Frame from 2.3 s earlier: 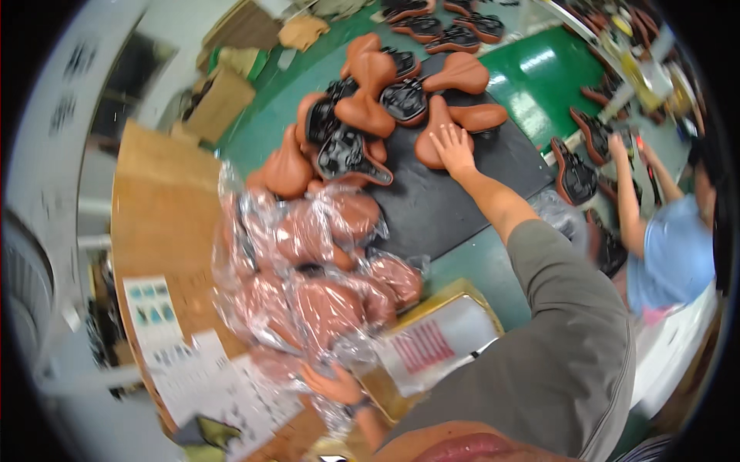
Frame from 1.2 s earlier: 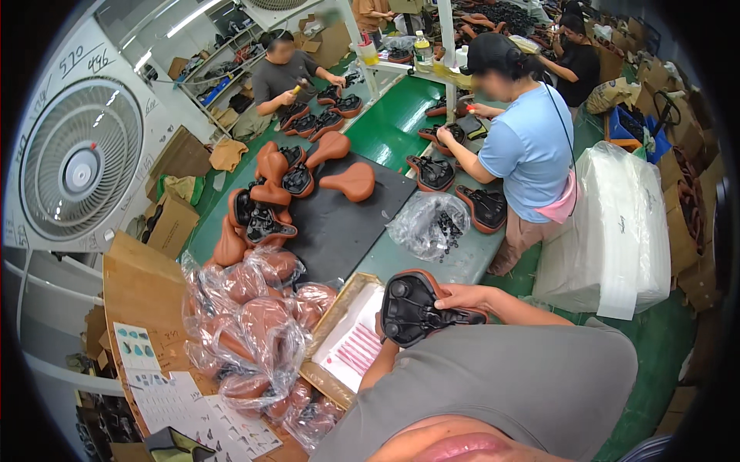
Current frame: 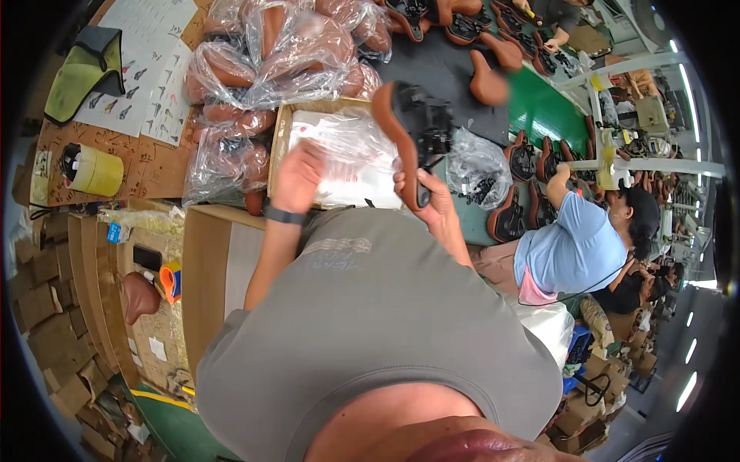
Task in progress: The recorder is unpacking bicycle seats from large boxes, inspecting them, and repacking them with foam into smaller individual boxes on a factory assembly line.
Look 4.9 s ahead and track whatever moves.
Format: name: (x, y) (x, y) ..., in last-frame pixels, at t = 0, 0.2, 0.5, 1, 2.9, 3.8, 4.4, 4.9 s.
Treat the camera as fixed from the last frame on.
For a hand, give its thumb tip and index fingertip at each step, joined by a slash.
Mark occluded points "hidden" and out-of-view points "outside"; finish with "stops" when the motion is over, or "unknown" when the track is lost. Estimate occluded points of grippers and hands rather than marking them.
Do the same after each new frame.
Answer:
brown bicycle seat: (413, 131) (434, 128) (404, 127) (218, 45) (224, 42) stops
brown bicycle seat: (488, 81) (488, 81) (488, 81) (488, 81) (381, 151) (418, 149) (283, 2) (281, 16)
brown bicycle seat: hidden hidden hidden hidden (406, 77) (406, 77) (406, 77) (431, 96)
clear plastic bag: (345, 144) (351, 148) (413, 110) (222, 51) (226, 46) stops
clear plastic bag: hidden hidden hidden hidden hidden (425, 138) (284, 10) (281, 19)
left hand: (308, 147)/(320, 146) (306, 131)/(317, 132) (409, 166)/(411, 164) (218, 65)/(224, 57) (370, 188)/(373, 191) (425, 196)/(436, 186) (299, 13)/(295, 14) (402, 165)/(398, 164)
right hand: (418, 171)/(405, 157) (429, 184)/(420, 161) (408, 161)/(425, 133) (458, 60)/(478, 49) (395, 206)/(382, 193) (421, 184)/(438, 165) (423, 63)/(427, 63) (469, 93)/(443, 92)

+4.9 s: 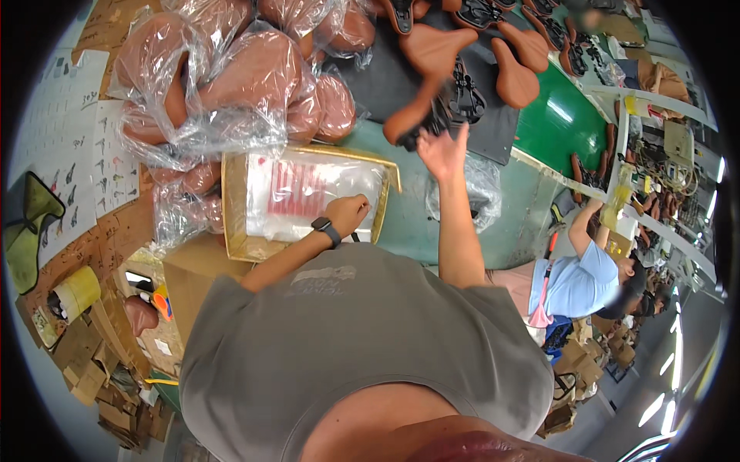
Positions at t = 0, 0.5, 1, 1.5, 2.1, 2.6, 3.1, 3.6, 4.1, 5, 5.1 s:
brown bicycle seat: (419, 115) (411, 235) (406, 237) (353, 208) (340, 209) (352, 75) (239, 66) stops
brown bicycle seat: (465, 98) (465, 98) (465, 98) (465, 98) (465, 98) (465, 98) (456, 102) (424, 226) (413, 245) (368, 168) (358, 160)
clear plastic bag: (312, 196) (312, 196) (313, 187) (286, 218) (273, 225) (344, 89) (237, 73) stops
clear plastic bag: hidden hidden hidden hidden hidden (312, 196) (312, 196) (312, 196) (314, 178) (292, 182) (291, 186)
left hand: (369, 209)/(366, 205) (359, 209)/(355, 204) (354, 196)/(351, 195) (329, 247)/(336, 243) (276, 225)/(280, 225) (328, 156)/(324, 126) (218, 85)/(182, 85) (363, 221)/(354, 220) (367, 205)/(359, 198) (315, 266)/(317, 267) (288, 275)/(287, 272)
right hand: (467, 122)/(433, 117) (429, 256)/(413, 245) (392, 271)/(423, 263) (347, 267)/(344, 243) (351, 274)/(360, 230) (373, 237)/(374, 189) (483, 83)/(465, 85) (450, 237)/(430, 230) (394, 277)/(425, 267) (356, 263)/(344, 245) (341, 264)/(330, 244)

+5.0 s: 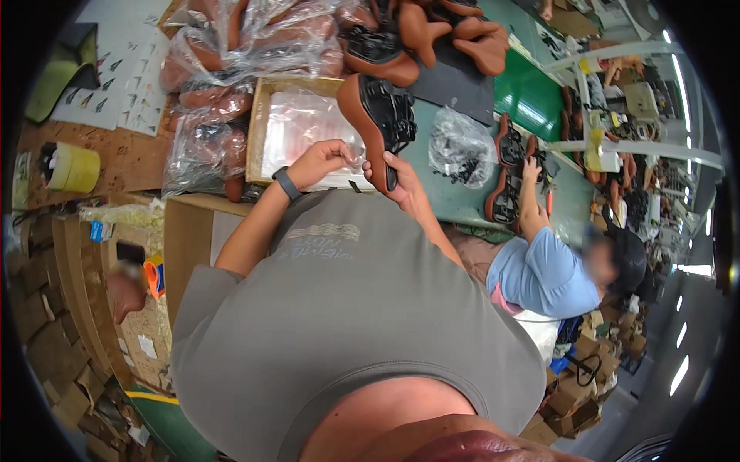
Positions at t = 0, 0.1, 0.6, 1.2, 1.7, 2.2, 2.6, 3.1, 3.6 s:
brown bicycle seat: (378, 118) (369, 112) (373, 137) outside (228, 4) (228, 4) hidden hidden hidden
brown bicycle seat: (419, 31) (419, 31) (419, 31) (419, 31) (429, 49) (441, 100) (427, 201) (420, 194) (353, 117)
clear plastic bag: (310, 133) (309, 135) (333, 113) outside (226, 13) (226, 13) hidden hidden hidden
clear plastic bag: hidden hidden hidden (332, 134) (332, 134) (332, 134) (328, 141) (323, 142) (304, 140)
left hand: (347, 159)/(348, 161) (324, 156)/(323, 150) (359, 105)/(358, 112) outside (336, 104)/(332, 93) (384, 146)/(377, 137) (379, 150)/(371, 147) (358, 144)/(360, 148) (348, 155)/(356, 158)
right hand: (387, 153)/(372, 147) (375, 148)/(360, 141) (387, 167)/(411, 119) (453, 43)/(465, 43) (436, 70)/(433, 51) (446, 117)/(434, 123) (445, 221)/(430, 217) (416, 217)/(412, 212) (365, 155)/(360, 138)

